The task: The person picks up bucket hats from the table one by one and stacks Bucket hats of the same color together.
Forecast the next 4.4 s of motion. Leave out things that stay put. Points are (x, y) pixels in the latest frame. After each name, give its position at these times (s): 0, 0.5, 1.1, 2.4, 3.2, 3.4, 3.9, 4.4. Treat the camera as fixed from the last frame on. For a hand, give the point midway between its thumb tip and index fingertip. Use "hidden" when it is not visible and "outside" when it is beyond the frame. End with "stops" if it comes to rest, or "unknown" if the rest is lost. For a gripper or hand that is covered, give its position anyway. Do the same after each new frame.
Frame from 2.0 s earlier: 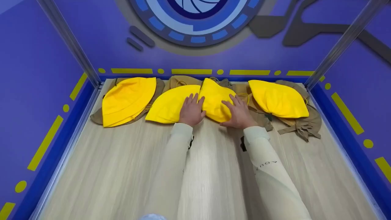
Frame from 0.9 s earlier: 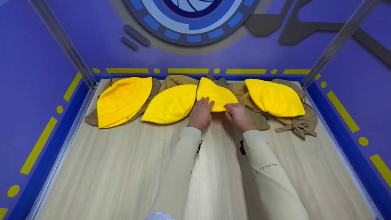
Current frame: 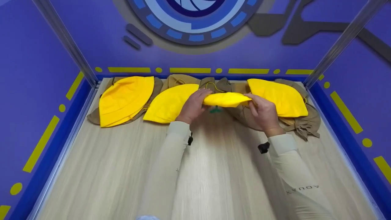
yellow bucket hat: (227, 100) (227, 103) (225, 105) (201, 92) (181, 106) (179, 118) (180, 140) (180, 144)
left hand: (213, 101) (207, 106) (201, 109) (172, 97) (150, 107) (150, 119) (153, 138) (154, 142)
right hand: (247, 100) (253, 102) (253, 104) (238, 91) (216, 109) (211, 121) (209, 136) (208, 141)

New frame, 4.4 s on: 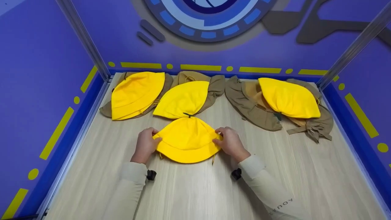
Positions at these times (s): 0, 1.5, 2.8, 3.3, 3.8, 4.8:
yellow bucket hat: (289, 98) (289, 98) (287, 96) (286, 94) (286, 92) (253, 109)
right hand: (216, 138) (226, 127) (289, 109) (297, 103) (306, 93) (271, 100)

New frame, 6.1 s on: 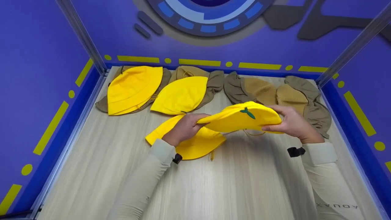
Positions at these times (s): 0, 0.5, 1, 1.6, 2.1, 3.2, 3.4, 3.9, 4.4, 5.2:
yellow bucket hat: (242, 118) (234, 99) (199, 99) (189, 127) (188, 134) stops
yellow bucket hat: (180, 95) (180, 95) (180, 95) (180, 95) (180, 95) (180, 95) (180, 95) (184, 94) (184, 94) (186, 86)
left hand: (214, 124) (200, 108) (166, 103) (162, 124) (162, 135) (169, 125) (170, 120) (177, 110) (174, 107) (167, 97)
right hand: (262, 121) (265, 107) (235, 107) (221, 126) (219, 135) (184, 140) unknown

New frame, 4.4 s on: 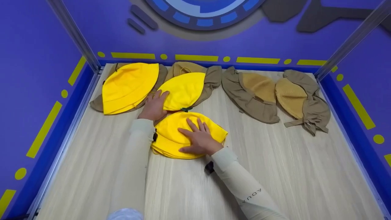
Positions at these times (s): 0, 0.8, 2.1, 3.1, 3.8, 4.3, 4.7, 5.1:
yellow bucket hat: (181, 91) (183, 83) (203, 91) (196, 77) (192, 87) (187, 119) (186, 130) (186, 132)
left hand: (171, 104) (164, 95) (181, 98) (172, 78) (163, 90) (163, 116) (164, 128) (165, 130)

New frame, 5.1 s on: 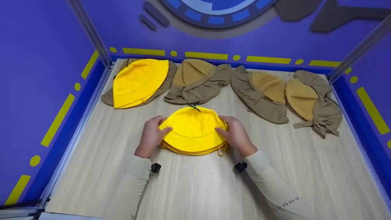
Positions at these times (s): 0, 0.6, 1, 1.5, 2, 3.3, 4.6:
yellow bucket hat: (140, 82) (140, 82) (140, 82) (140, 82) (140, 82) (155, 76) (196, 62)
left hand: (173, 126) (173, 125) (173, 125) (171, 121) (138, 94) (137, 93) (163, 92)
right hand: (219, 125) (218, 125) (192, 130) (184, 137) unknown

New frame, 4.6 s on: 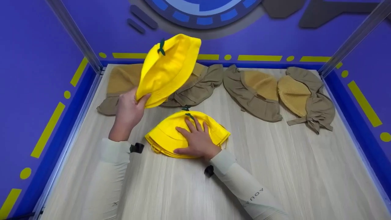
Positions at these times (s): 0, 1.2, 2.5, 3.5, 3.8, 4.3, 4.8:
yellow bucket hat: (168, 70) (187, 109) (188, 121) (189, 131) stops
left hand: (153, 96) (164, 120) (160, 123) (163, 131) (164, 129) (201, 129) (205, 131)
right hand: (178, 139) (213, 110) (220, 117) (218, 126) (218, 126) (219, 124) (224, 120)

